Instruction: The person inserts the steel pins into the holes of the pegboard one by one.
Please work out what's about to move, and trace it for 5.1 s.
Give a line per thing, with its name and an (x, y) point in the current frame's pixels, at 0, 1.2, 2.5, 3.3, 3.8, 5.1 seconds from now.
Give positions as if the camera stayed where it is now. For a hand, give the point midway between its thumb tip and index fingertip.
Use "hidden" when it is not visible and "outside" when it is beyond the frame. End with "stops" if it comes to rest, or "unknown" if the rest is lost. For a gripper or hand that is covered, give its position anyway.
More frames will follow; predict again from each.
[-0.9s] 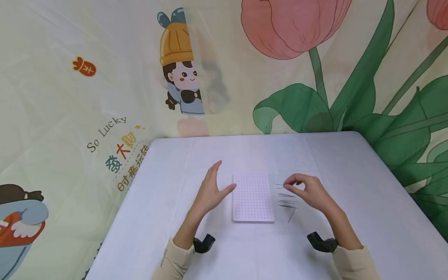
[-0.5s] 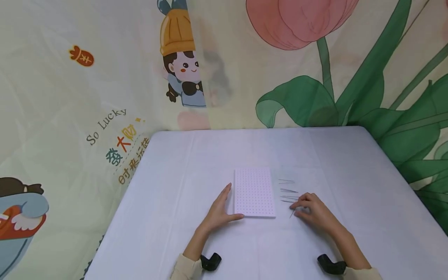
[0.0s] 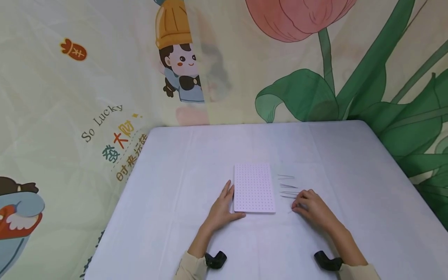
thin steel pin: (293, 208) (292, 205) (239, 198) stops
right hand: (293, 211) (294, 206) (239, 197) (238, 200) (237, 199) (291, 197)

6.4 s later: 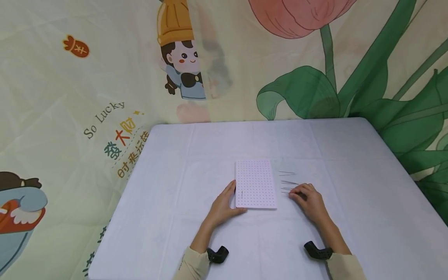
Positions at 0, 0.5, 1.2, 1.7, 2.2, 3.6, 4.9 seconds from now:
thin steel pin: (289, 194) (283, 190) (249, 190) (241, 192) stops
right hand: (290, 195) (283, 190) (251, 187) (242, 189) (241, 189) (240, 196) (255, 190)

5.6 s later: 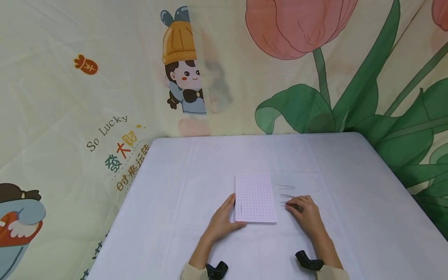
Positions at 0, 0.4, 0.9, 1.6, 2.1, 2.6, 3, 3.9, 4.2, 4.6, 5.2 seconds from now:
thin steel pin: (286, 205) (285, 205) (284, 206) (284, 203) (265, 201) (241, 201) stops
right hand: (286, 207) (285, 207) (285, 208) (285, 204) (266, 196) (244, 197) (240, 199) (238, 202) (238, 201) (238, 201) (272, 194)

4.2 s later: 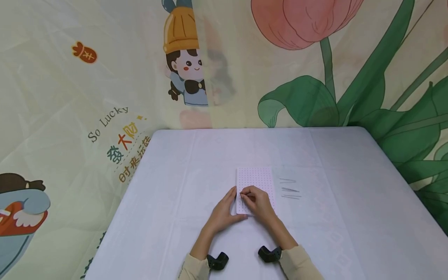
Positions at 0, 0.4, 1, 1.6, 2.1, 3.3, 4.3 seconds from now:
thin steel pin: (291, 198) (291, 198) (291, 198) (291, 198) (287, 196) (282, 189) (242, 191)
right hand: (240, 195) (240, 194) (274, 189) (289, 197) (287, 198) (281, 191) (242, 189)

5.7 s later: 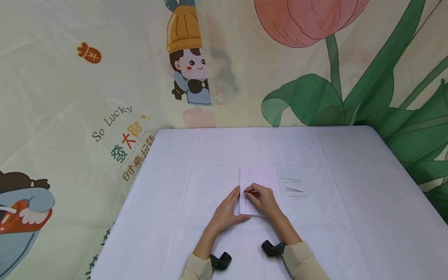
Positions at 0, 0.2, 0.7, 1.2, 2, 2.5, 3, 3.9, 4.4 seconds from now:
thin steel pin: (298, 196) (298, 196) (298, 196) (298, 196) (298, 196) (296, 197) (295, 196) (265, 189) (246, 188)
right hand: (244, 194) (244, 194) (244, 193) (273, 188) (298, 196) (295, 198) (294, 197) (266, 187) (247, 185)

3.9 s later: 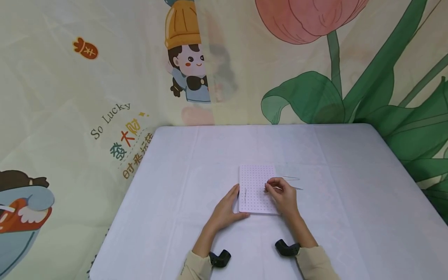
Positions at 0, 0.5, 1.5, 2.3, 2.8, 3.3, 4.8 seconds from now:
thin steel pin: (265, 187) (246, 187) stops
right hand: (266, 185) (246, 184) (243, 187) (252, 185) (285, 185) (293, 190) (296, 191)

